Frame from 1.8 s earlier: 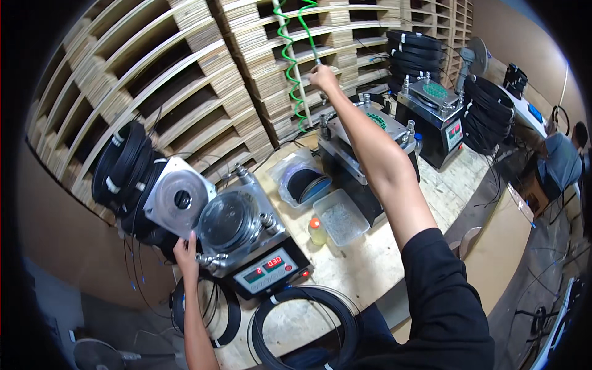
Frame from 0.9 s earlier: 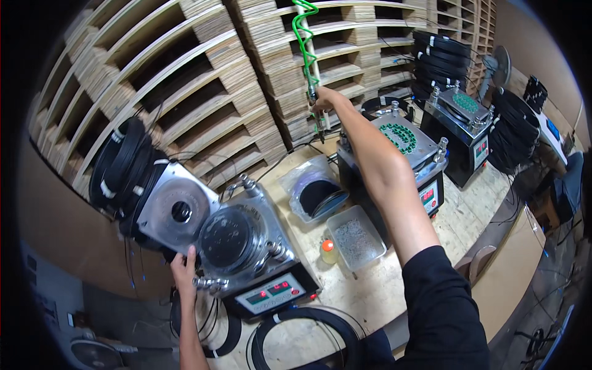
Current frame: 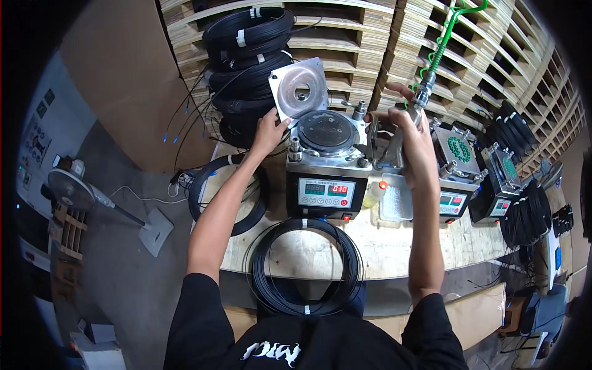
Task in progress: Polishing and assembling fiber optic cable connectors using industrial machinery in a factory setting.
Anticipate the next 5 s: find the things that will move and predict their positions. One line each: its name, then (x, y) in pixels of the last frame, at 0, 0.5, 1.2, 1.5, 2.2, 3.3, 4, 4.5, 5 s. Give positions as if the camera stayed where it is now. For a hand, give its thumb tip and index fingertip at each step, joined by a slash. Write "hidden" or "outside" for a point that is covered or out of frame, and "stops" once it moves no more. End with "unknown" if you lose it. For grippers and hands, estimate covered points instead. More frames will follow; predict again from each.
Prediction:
metal spray gun with green hose: (396, 141) (370, 133) (346, 111) (346, 72) (364, 89) (424, 184) (364, 111) (388, 119) (425, 153)
round translucent polishing film: (326, 130) (326, 130) (326, 130) (326, 130) (326, 130) (331, 132) (307, 100) (307, 99) (329, 129)
left hand: (289, 119)/(284, 113) (292, 119)/(287, 115) (292, 119)/(288, 115) (293, 120)/(287, 117) (292, 120)/(288, 115) (327, 128)/(343, 120) (309, 114)/(314, 96) (310, 113)/(313, 95) (316, 143)/(331, 132)
right hand: (394, 110)/(390, 89) (367, 113)/(365, 88) (346, 92)/(337, 89) (352, 53)/(347, 52) (368, 70)/(363, 67) (428, 158)/(421, 153) (365, 95)/(363, 92) (386, 102)/(382, 102) (433, 130)/(428, 124)

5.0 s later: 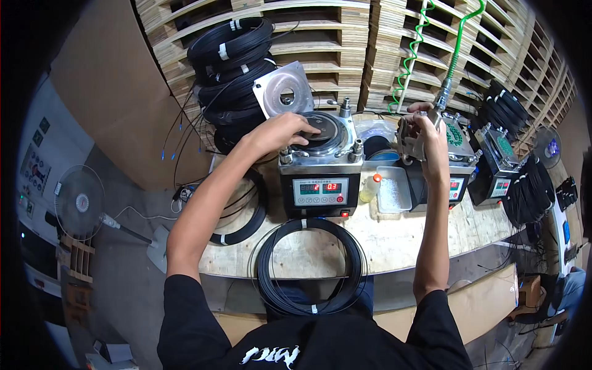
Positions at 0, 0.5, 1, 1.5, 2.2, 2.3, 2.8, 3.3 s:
metal spray gun with green hose: (413, 141) (413, 146) (404, 143) (395, 132) (432, 89) (436, 91) (430, 103) (432, 93)
left hand: (306, 144)/(320, 132) (310, 147)/(320, 135) (315, 145)/(320, 134) (281, 126)/(274, 123) (274, 128)/(270, 130) (272, 129)/(269, 131) (274, 129)/(272, 129) (277, 124)/(274, 126)
right hand: (418, 116)/(412, 111) (414, 122)/(407, 117) (407, 118)/(399, 115) (400, 110)/(393, 107) (426, 80)/(435, 86) (427, 81)/(436, 85) (434, 92)/(437, 92) (380, 189)/(388, 171)

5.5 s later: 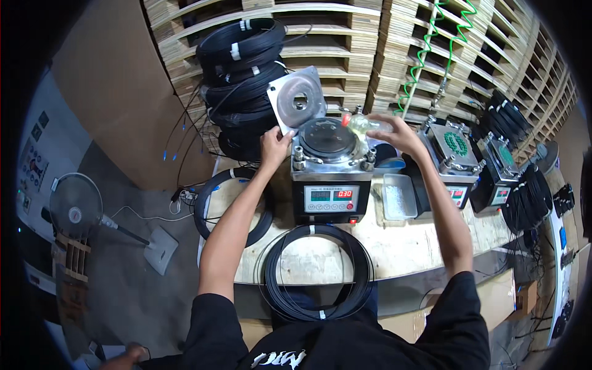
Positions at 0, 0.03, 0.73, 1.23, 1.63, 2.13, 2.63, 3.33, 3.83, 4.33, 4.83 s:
square metal polishing fixture with blue ring: (298, 100) (296, 100) (297, 98) (294, 101) (296, 100) (317, 100) (328, 113) (328, 127) (329, 127) (329, 133) (329, 132)
small bottle with orange cap: (363, 125) (369, 125) (378, 194) stops
left hand: (291, 132)/(286, 133) (290, 132)/(285, 133) (288, 130)/(283, 132) (292, 133)/(287, 133) (292, 132)/(287, 132) (301, 131)/(297, 112) (296, 119)/(295, 113) (299, 128)/(294, 122) (301, 130)/(297, 124) (301, 135)/(295, 126) (301, 136)/(296, 128)
right hand: (367, 136)/(365, 119) (372, 135)/(373, 121) (367, 202)/(381, 184) (376, 132)/(375, 129) (281, 72)/(288, 74) (324, 71)/(331, 80) (358, 112)/(356, 99) (353, 130)/(353, 118) (358, 127)/(356, 116) (355, 132)/(354, 122) (354, 134)/(354, 125)

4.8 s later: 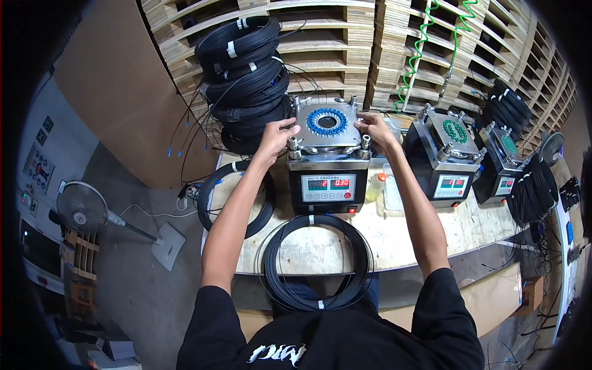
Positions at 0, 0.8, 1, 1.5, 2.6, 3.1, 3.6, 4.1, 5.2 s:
black cable coil with blue connectors: (316, 263) (318, 264) (317, 268) (316, 267) (319, 258) (326, 259) (332, 258) (334, 258) (324, 256)
left hand: (299, 128)/(295, 120) (299, 221)/(295, 218) (296, 225)/(294, 224) (279, 228)/(285, 225) (327, 207)/(334, 211) (334, 217)/(332, 214) (332, 233)/(332, 224) (333, 223)/(332, 220) (340, 226)/(339, 222)
right hand: (352, 124)/(352, 116) (334, 223)/(336, 217) (338, 227)/(337, 223) (350, 213)/(347, 212) (346, 205)/(340, 191) (340, 215)/(343, 214) (338, 229)/(337, 227) (397, 189)/(395, 190) (368, 215)/(367, 210)

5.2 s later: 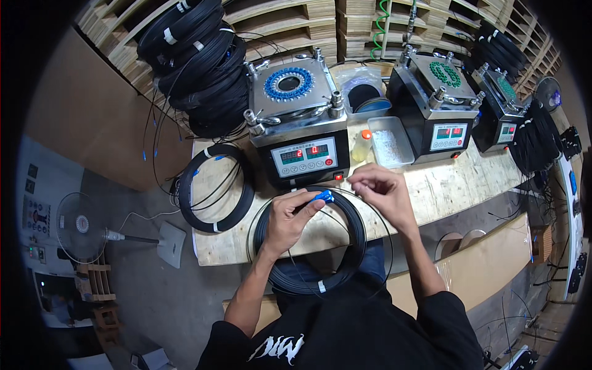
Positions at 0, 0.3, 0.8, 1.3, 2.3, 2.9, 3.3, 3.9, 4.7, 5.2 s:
left hand: (324, 202)/(323, 196) (329, 206)/(327, 197) (328, 207)/(326, 198) (324, 202)/(321, 195) (315, 207)/(313, 201) (329, 209)/(327, 201) (329, 210)/(327, 200) (325, 209)/(323, 200) (268, 190)/(280, 194) (277, 189)/(286, 193)
right hand: (356, 184)/(353, 179) (348, 202)/(345, 192) (349, 206)/(343, 196) (343, 208)/(336, 193) (392, 149)/(388, 141) (359, 177)/(354, 170) (343, 198)/(340, 191) (340, 202)/(337, 191) (307, 234)/(309, 218) (321, 212)/(319, 190)

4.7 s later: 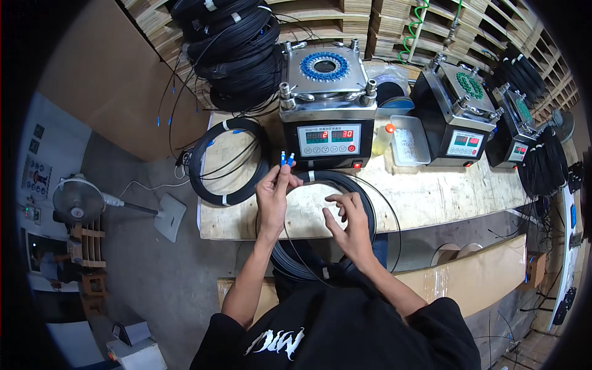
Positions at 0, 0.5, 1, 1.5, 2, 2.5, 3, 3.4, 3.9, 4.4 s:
black cable coil with blue connectors: (319, 227) (319, 226) (319, 227) (319, 226) (318, 234) (309, 237) (310, 237) (293, 234) (226, 166) (239, 158)
left hand: (287, 166)/(298, 173) (293, 169)/(301, 174) (243, 188)/(242, 186) (280, 177)/(281, 173) (287, 204)/(287, 188) (282, 214)/(282, 184) (279, 209)/(274, 177) (259, 206)/(259, 176) (196, 138)/(202, 117) (214, 134)/(218, 118)
right hand: (321, 215)/(324, 200) (335, 197)/(336, 174) (392, 187)/(389, 180) (365, 186)/(356, 174) (352, 187)/(350, 183) (329, 199)/(337, 187) (326, 195)/(323, 178) (306, 190)/(284, 167) (235, 125)/(216, 106) (250, 128)/(233, 107)

